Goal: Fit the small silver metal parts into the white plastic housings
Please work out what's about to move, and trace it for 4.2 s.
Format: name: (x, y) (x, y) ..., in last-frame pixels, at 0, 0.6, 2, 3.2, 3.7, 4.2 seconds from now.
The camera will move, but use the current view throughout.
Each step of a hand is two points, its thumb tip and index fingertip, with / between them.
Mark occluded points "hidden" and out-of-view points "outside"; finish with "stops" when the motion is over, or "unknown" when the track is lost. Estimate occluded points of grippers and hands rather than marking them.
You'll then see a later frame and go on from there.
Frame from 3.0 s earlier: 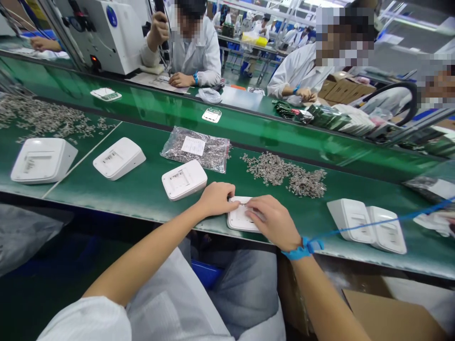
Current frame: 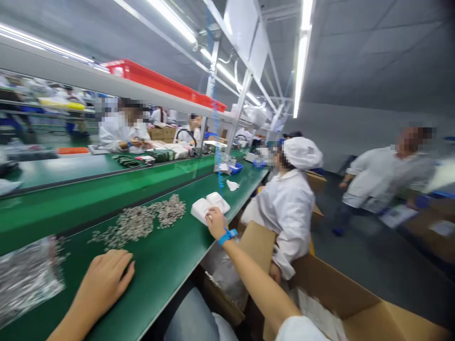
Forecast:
white plastic housing: (203, 210) (135, 279) (125, 292) (128, 280) outside hidden
white plastic housing: (219, 203) (219, 203) (219, 203) (211, 206) (203, 211) (172, 239)
left hand: (124, 269)/(123, 263) (120, 279)/(125, 271) (118, 281)/(123, 276) (108, 282)/(106, 285) outside unknown
right hand: (202, 215)/(198, 216) (128, 265)/(127, 268) (123, 288)/(125, 288) (202, 208)/(209, 203) (194, 216)/(202, 213) (137, 246)/(136, 247)

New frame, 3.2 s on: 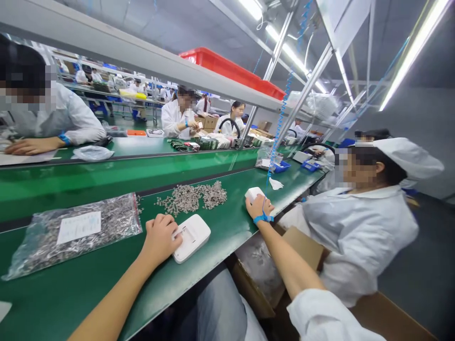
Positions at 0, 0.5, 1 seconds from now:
white plastic housing: (190, 237) (101, 301) hidden
white plastic housing: (255, 198) (246, 201) (217, 218)
left hand: (177, 233)/(176, 235) (73, 316)/(64, 309) unknown
right hand: (250, 197)/(258, 195) (242, 203)/(249, 202) (197, 214)/(195, 214)

